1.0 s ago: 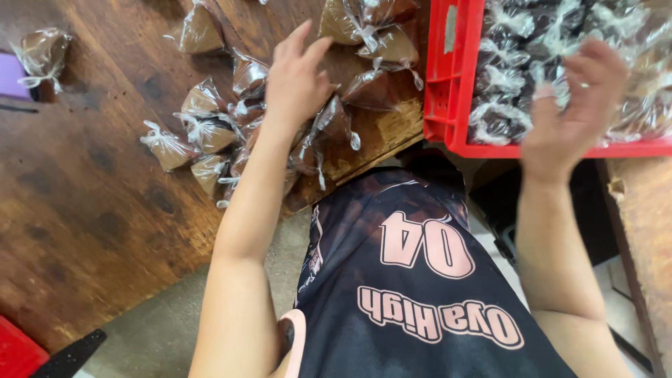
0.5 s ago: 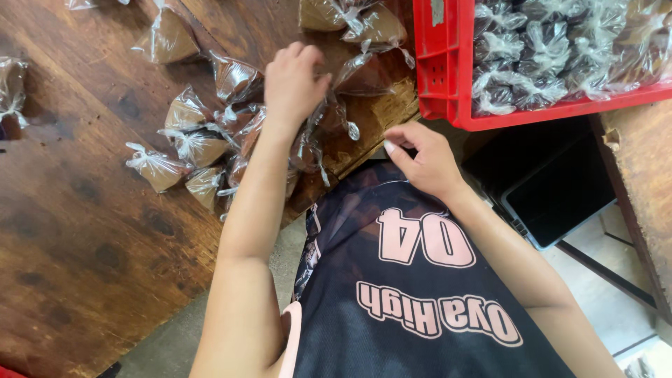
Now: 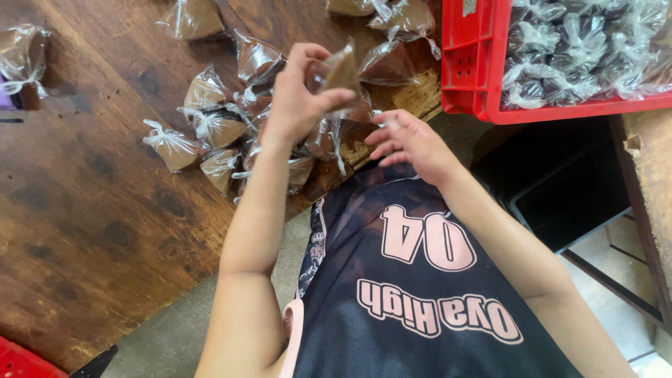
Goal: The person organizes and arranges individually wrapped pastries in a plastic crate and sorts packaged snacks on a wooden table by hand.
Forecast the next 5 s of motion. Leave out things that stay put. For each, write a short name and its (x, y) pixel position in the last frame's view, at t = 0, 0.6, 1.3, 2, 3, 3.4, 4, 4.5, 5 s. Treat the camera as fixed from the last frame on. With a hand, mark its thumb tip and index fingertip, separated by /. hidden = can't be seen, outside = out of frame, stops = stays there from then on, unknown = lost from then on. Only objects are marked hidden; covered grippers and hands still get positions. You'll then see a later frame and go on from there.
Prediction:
knotted clear bag of brown snack: (338, 73) (393, 140) (381, 117) (388, 130) (407, 114) (413, 120) (414, 124) (401, 139) (428, 48)
left hand: (356, 99)/(329, 71) (331, 95)/(323, 73) (393, 124)/(373, 87) (384, 116)/(382, 109) (427, 141)/(402, 87) (409, 112)/(399, 110) (407, 110)/(405, 107) (388, 148)/(392, 95) (397, 113)/(390, 123)
right hand: (387, 128)/(376, 121) (393, 129)/(391, 109) (425, 108)/(405, 97) (400, 109)/(410, 110) (406, 125)/(420, 94) (428, 102)/(424, 104) (449, 100)/(441, 94) (415, 120)/(426, 112) (444, 110)/(437, 110)

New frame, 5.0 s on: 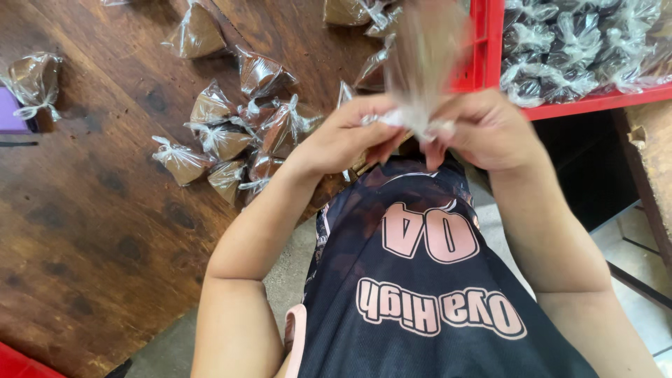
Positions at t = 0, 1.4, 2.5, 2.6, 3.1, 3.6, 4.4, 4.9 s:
knotted clear bag of brown snack: (425, 53) hidden (403, 133) (383, 177) (386, 164) (396, 180) (389, 176) (524, 206)
knotted clear bag of reddish-brown snack: (282, 130) (282, 130) (307, 133) (320, 140) (387, 137) (403, 161) (400, 158) (581, 174)
knotted clear bag of brown snack: (259, 113) (259, 113) (259, 113) (259, 113) (259, 113) (259, 113) (258, 73) outside
left hand: (396, 117)/(390, 128) (413, 134)/(408, 122) (308, 134)/(290, 102) (314, 117)/(314, 109) (349, 119)/(364, 115) (260, 110)/(250, 92) (230, 66)/(233, 42) (539, 22)/outside
right hand: (443, 113)/(436, 113) (410, 120)/(417, 113) (401, 152)/(387, 128) (388, 185)/(373, 154) (392, 154)/(395, 105) (411, 141)/(397, 145) (411, 137)/(387, 135) (565, 182)/(509, 147)

